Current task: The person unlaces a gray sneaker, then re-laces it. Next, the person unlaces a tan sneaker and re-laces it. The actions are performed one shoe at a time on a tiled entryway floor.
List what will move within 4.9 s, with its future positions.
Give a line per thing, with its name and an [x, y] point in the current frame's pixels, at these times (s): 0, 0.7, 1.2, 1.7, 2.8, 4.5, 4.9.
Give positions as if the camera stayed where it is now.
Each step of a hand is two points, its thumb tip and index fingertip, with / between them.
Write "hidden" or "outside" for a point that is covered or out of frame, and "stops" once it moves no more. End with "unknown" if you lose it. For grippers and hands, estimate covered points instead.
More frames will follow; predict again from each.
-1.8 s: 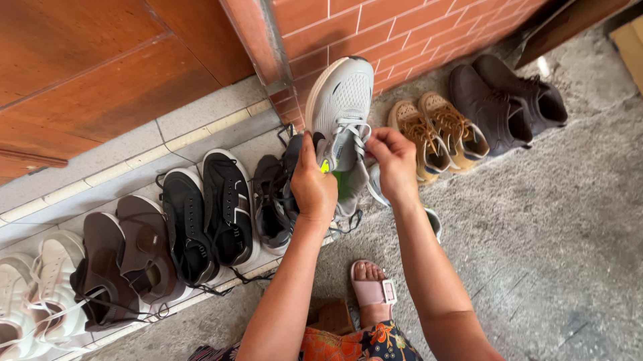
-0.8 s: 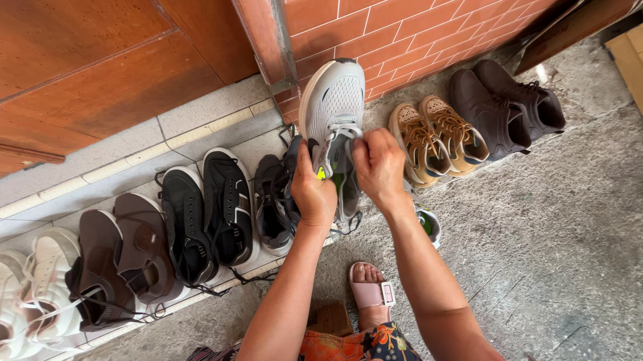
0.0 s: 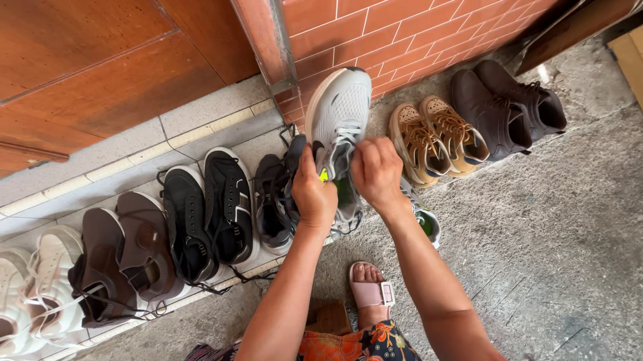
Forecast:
gray sneaker with green insole: [339, 132] [334, 136] [325, 140] [334, 129] [299, 143] [308, 144] [309, 142]
gray shoelace: [347, 136] [342, 143] [396, 138] [343, 137] [345, 144] [358, 138] [323, 137]
left hand: [319, 176]/[306, 145] [317, 175]/[303, 147] [310, 177]/[293, 150] [316, 177]/[305, 146] [286, 173]/[271, 149] [283, 171]/[275, 147] [288, 176]/[278, 151]
right hand: [357, 150]/[359, 145] [364, 167]/[361, 149] [439, 133]/[430, 135] [348, 147]/[356, 134] [429, 137]/[421, 134] [420, 133]/[413, 131] [330, 137]/[336, 139]

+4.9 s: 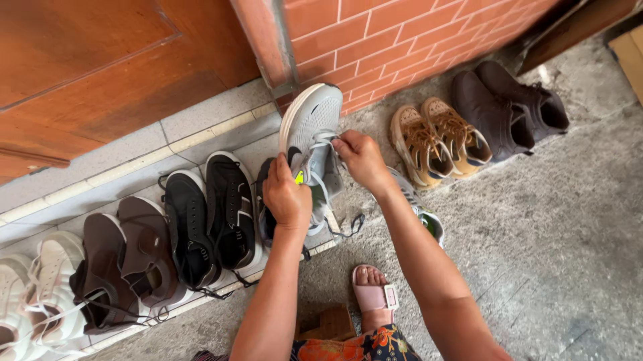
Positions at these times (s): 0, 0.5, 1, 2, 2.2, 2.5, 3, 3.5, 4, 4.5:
gray sneaker with green insole: [312, 145] [322, 142] [322, 142] [331, 137] [334, 136] [335, 126] [326, 147] [324, 142] [291, 144] [347, 164]
gray shoelace: [327, 140] [366, 150] [400, 107] [330, 137] [346, 125] [330, 146] [354, 137] [349, 130] [420, 156] [399, 146]
left hand: [291, 179]/[282, 155] [308, 178]/[293, 155] [310, 176]/[295, 151] [320, 160]/[303, 146] [317, 158]/[304, 147] [320, 167]/[311, 136] [314, 168]/[302, 144] [306, 163]/[295, 142] [270, 163]/[260, 146] [331, 174]/[324, 168]
right hand: [334, 141]/[339, 143] [396, 103]/[394, 111] [426, 91]/[420, 103] [346, 138]/[349, 123] [360, 122]/[360, 118] [344, 140]/[339, 131] [367, 118]/[367, 113] [368, 132]/[369, 128] [451, 122]/[451, 124] [421, 112]/[419, 112]

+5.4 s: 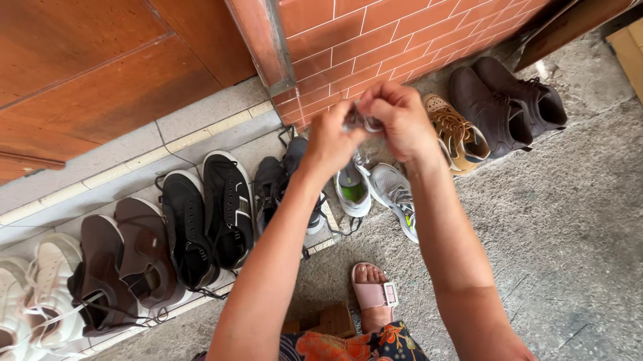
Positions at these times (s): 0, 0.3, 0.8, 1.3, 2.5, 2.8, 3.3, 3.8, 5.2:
gray sneaker with green insole: [397, 198] [397, 198] [397, 198] [397, 198] [378, 143] [370, 138] [356, 134] [329, 139] [372, 171]
gray shoelace: [362, 120] [359, 110] [349, 168] [341, 180] hidden hidden hidden hidden hidden
gray shoelace: [402, 198] [402, 198] [402, 198] [402, 198] [382, 144] [379, 150] [374, 141] [443, 154] [389, 163]
left hand: [362, 122]/[360, 105] [342, 117]/[343, 123] [369, 211]/[366, 211] [362, 224]/[358, 221] [384, 187]/[356, 135] [377, 178]/[345, 130] [367, 184]/[322, 134] [339, 174]/[297, 137] [353, 174]/[363, 151]
right hand: [367, 106]/[365, 102] [376, 118]/[373, 109] [355, 150]/[348, 145] [358, 178]/[362, 166] [399, 165]/[391, 161] [417, 153]/[405, 153] [388, 173]/[388, 164] [565, 147]/[573, 166] [408, 128]/[398, 140]

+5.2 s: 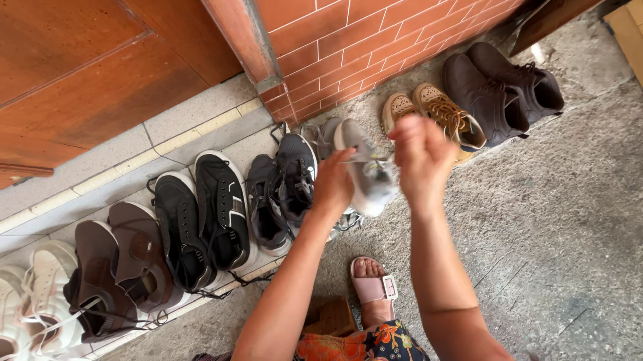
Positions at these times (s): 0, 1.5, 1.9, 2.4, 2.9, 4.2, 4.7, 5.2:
gray sneaker with green insole: [364, 168] [411, 104] [409, 116] [459, 136] [459, 157] [417, 126] [429, 126] [428, 111]
gray shoelace: [377, 162] [445, 140] [445, 140] [445, 140] [445, 140] [457, 165] [484, 174] [445, 142]
left hand: [346, 172]/[355, 147] [432, 186]/[403, 124] [417, 174]/[399, 137] [451, 198]/[417, 149] [427, 193]/[429, 164] [404, 184]/[390, 148] [404, 182]/[398, 145] [417, 178]/[403, 144]
right hand: [396, 125]/[387, 137] [408, 204]/[420, 202] [457, 218]/[492, 190] [488, 205]/[507, 174] [489, 211]/[502, 182] [463, 218]/[465, 206] [532, 207]/[513, 190] [448, 202]/[441, 187]

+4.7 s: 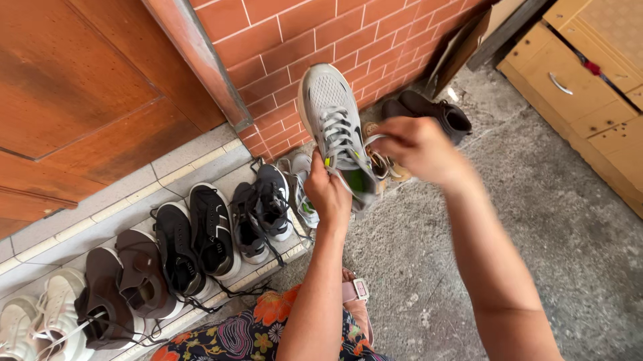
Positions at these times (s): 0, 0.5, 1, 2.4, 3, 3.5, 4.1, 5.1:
gray sneaker with green insole: [337, 130] [328, 118] [319, 127] [324, 110] [321, 130] [333, 125] [336, 135] [335, 132]
gray shoelace: [342, 137] [330, 129] [325, 131] [331, 127] [331, 131] [335, 128] [343, 134] [340, 137]
left hand: [328, 168]/[320, 144] [330, 161]/[316, 139] [323, 163]/[305, 141] [338, 153]/[310, 136] [324, 158]/[305, 145] [329, 161]/[316, 140] [327, 166]/[317, 143] [333, 167]/[327, 157]
right hand: [376, 155]/[367, 149] [344, 168]/[339, 160] [337, 165]/[335, 157] [340, 149]/[332, 139] [354, 118]/[353, 121] [356, 130]/[358, 139] [368, 130]/[361, 121] [359, 162]/[352, 141]

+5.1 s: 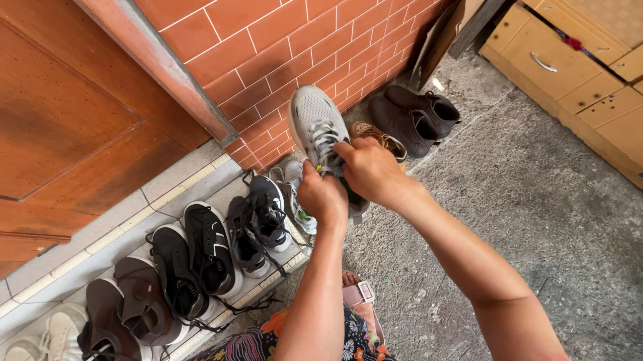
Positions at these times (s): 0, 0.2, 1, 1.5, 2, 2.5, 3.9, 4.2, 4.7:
gray sneaker with green insole: [320, 137] [325, 144] [322, 148] [316, 144] [304, 124] [316, 117] [322, 124] [315, 120] [297, 143]
gray shoelace: [325, 143] [328, 147] [326, 150] [316, 142] [307, 127] [319, 120] [334, 134] [320, 122] [358, 118]
left hand: [322, 173]/[316, 164] [321, 174]/[315, 163] [317, 174]/[312, 168] [317, 171]/[298, 155] [319, 163]/[303, 149] [321, 169]/[305, 146] [315, 168]/[303, 149] [316, 169]/[305, 148] [299, 170]/[287, 156]
right hand: [347, 167]/[338, 145] [352, 170]/[350, 152] [352, 165]/[357, 161] [349, 120]/[342, 122] [324, 167]/[307, 156] [336, 155]/[319, 142] [385, 106]/[384, 97] [338, 162]/[320, 146] [438, 53]/[431, 54]

